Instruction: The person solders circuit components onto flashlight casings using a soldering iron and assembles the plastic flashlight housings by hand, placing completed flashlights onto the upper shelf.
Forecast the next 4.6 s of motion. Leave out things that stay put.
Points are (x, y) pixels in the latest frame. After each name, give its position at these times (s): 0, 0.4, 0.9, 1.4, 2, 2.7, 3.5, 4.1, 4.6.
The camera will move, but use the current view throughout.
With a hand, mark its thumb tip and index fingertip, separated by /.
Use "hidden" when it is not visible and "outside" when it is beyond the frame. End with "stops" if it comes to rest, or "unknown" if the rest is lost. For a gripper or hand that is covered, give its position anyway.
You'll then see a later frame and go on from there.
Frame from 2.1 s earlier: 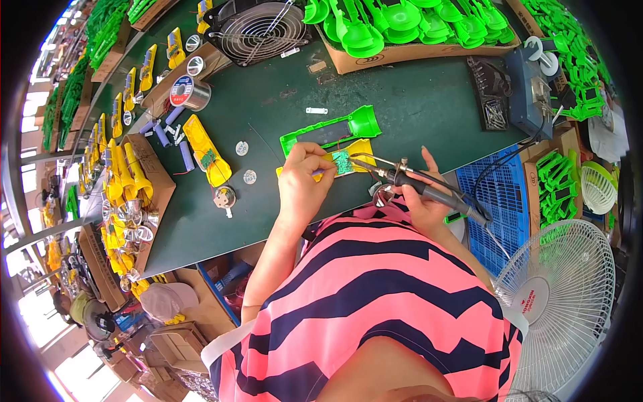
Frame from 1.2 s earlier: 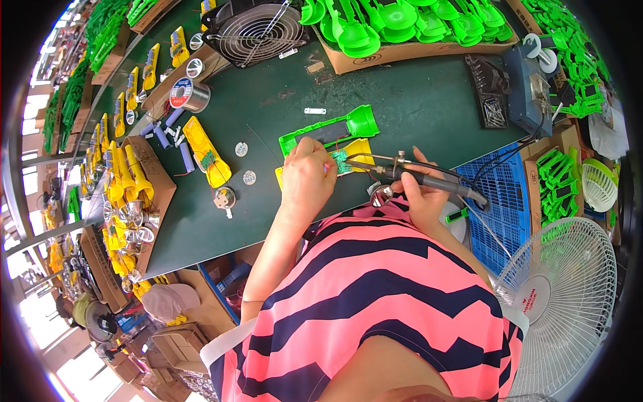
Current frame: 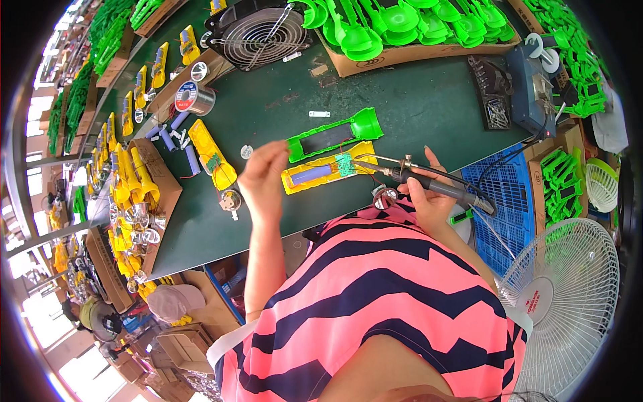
soldering iron: (426, 182) (426, 183) (427, 184) (427, 182) (426, 179) (457, 164) (477, 142) (465, 152) (506, 121)
green flashlight casing half: (334, 136) (334, 136) (334, 136) (334, 136) (334, 136) (335, 133) (283, 21) outside hidden
yellow flashlight casing with circuit board: (330, 168) (330, 168) (330, 168) (330, 168) (330, 168) (330, 168) (304, 35) outside hidden
left hand: (285, 157)/(284, 148) (314, 174)/(322, 158) (336, 186)/(342, 176) (333, 187)/(343, 176) (334, 186)/(343, 177) (297, 149)/(299, 134) (257, 87)/(218, 67) outside outside
right hand: (408, 184)/(413, 170) (409, 183)/(413, 171) (409, 185)/(413, 174) (406, 183)/(410, 172) (405, 180)/(409, 168) (445, 162)/(450, 148) (470, 133)/(471, 125) (459, 150)/(465, 142) (494, 115)/(500, 110)

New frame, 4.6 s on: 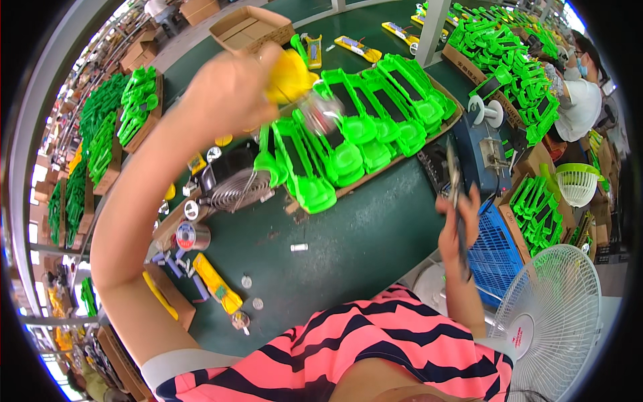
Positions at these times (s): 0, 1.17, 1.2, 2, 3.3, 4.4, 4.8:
soldering iron: (457, 206) (390, 262) (386, 262) (362, 258) (388, 264) (355, 265) (377, 249)
green flashlight casing half: hidden (340, 271) (339, 273) (331, 276) (336, 276) (310, 279) (309, 276)
yellow flashlight casing with circuit board: (284, 79) (312, 309) stops
left hand: (265, 105)/(269, 70) (312, 290)/(311, 286) (308, 288)/(307, 284) (305, 283)/(306, 281) (301, 283)/(303, 281) (322, 279)/(322, 277) (316, 278)/(319, 276)
right hand: (446, 204)/(450, 198) (385, 265)/(382, 247) (382, 267)/(377, 249) (353, 261)/(352, 260) (374, 279)/(373, 252) (353, 279)/(345, 258) (369, 255)/(369, 248)

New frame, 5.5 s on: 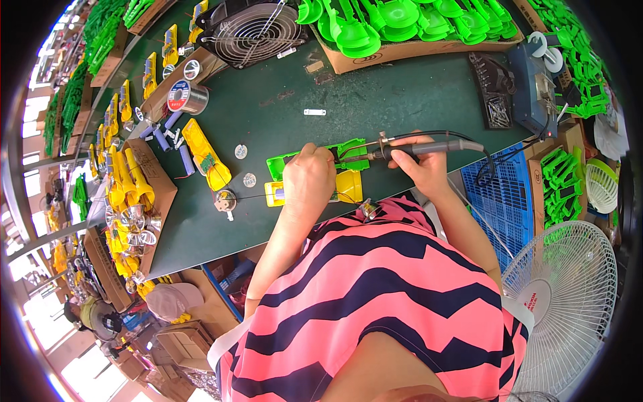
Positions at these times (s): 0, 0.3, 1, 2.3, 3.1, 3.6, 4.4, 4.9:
soldering iron: (405, 150) (377, 173) (385, 154) (423, 182) (418, 184) (423, 185) stops
green flashlight casing half: (318, 159) (319, 158) (323, 138) stops
yellow flashlight casing with circuit board: (315, 190) (315, 190) (332, 172) stops
thin black wire: (252, 196) (252, 195) (262, 187) (261, 192) (260, 191) (260, 190) (243, 194) hidden
left hand: (329, 161)/(328, 162) (329, 160)/(328, 160) (339, 174)/(338, 172) (332, 177)/(329, 176) (332, 176)/(329, 175) (333, 177)/(329, 172) (309, 186)/(292, 200) (332, 186)/(335, 177)
right hand: (392, 156)/(391, 147) (366, 192)/(373, 159) (372, 178)/(373, 136) (412, 183)/(414, 170) (401, 185)/(406, 175) (409, 186)/(414, 173) stops

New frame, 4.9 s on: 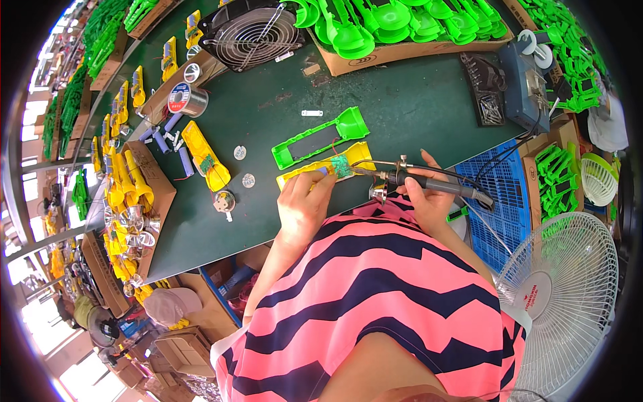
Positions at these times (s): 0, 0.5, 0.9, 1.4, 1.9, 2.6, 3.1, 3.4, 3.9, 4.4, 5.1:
soldering iron: (422, 182) (419, 180) (416, 178) (427, 174) (454, 159) (467, 140) (464, 149) (461, 148) (505, 45) (490, 15) (469, 169)
green flashlight casing half: (320, 139) (320, 139) (320, 139) (320, 139) (319, 141) outside outside outside outside hidden hidden
yellow flashlight casing with circuit board: (327, 168) (327, 168) (327, 168) (327, 168) (327, 168) outside outside outside outside hidden hidden
green flashlight casing half: hidden hidden hidden hidden hidden hidden hidden hidden hidden outside (453, 118)
yellow flashlight casing with circuit board: hidden hidden hidden hidden hidden hidden outside outside (336, 142) (317, 180) (320, 187)
left hand: (329, 185)/(333, 176) (329, 192)/(338, 175) (328, 191)/(339, 175) (328, 188)/(340, 176) (274, 157)/(275, 138) (273, 1)/outside outside outside (339, 161)/(374, 134) (343, 179)/(347, 172) (308, 165)/(311, 152)
right hand: (406, 183)/(408, 172) (403, 180)/(407, 171) (400, 178)/(404, 171) (411, 174)/(414, 163) (442, 155)/(446, 144) (460, 132)/(464, 125) (457, 146)/(463, 138) (451, 141)/(460, 133) (481, 37)/(501, 24) (476, 7)/outside (455, 161)/(476, 150)

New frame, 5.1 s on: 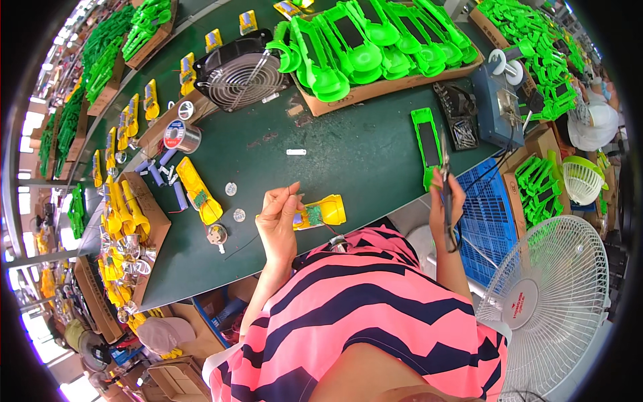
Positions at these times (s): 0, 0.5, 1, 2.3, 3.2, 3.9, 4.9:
soldering iron: (446, 193) (383, 190) (371, 175) (390, 190) (364, 186) (379, 166) (356, 210)
green flashlight casing half: (428, 147) (339, 186) (331, 193) (336, 192) (308, 193) stops
left hand: (295, 200)/(296, 188) (288, 197)/(288, 192) (300, 198)/(301, 198) (296, 197)/(297, 197) (323, 203)/(326, 198) (315, 196)/(319, 194) (317, 197)/(317, 193)
right hand: (432, 187)/(451, 175) (377, 192)/(377, 174) (362, 179)/(361, 174) (374, 206)/(381, 175) (355, 201)/(356, 173) (368, 173)/(368, 167) (343, 232)/(345, 193)

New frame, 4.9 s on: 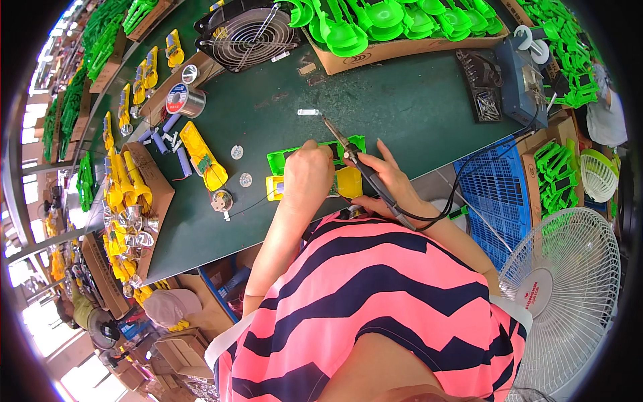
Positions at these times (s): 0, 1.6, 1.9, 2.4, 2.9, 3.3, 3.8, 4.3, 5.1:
soldering iron: (371, 177) (414, 181) (428, 174) (425, 186) (425, 177) (424, 176) (420, 175) (427, 171) (475, 146)
green flashlight casing half: (316, 156) (322, 134) (322, 134) (322, 134) (322, 134) (322, 134) (322, 134) (322, 134) (322, 153)
yellow flashlight casing with circuit board: (314, 185) (314, 185) (314, 185) (314, 185) (314, 185) (314, 185) (314, 185) (314, 185) (333, 160)
thin black wire: (253, 204) (267, 208) (267, 205) (255, 214) hidden hidden hidden hidden hidden
left hand: (330, 161)/(329, 157) (337, 173)/(333, 173) (336, 170)/(332, 169) (324, 183)/(305, 194) (329, 181)/(331, 171) (332, 182)/(341, 170) (332, 185)/(341, 171) (333, 184)/(341, 171) (310, 185)/(288, 174)
right hand: (356, 201)/(359, 158) (399, 182)/(404, 171) (413, 175)/(417, 162) (409, 184)/(414, 172) (407, 178)/(411, 168) (405, 178)/(410, 168) (399, 178)/(405, 167) (409, 174)/(414, 161) (462, 135)/(469, 124)

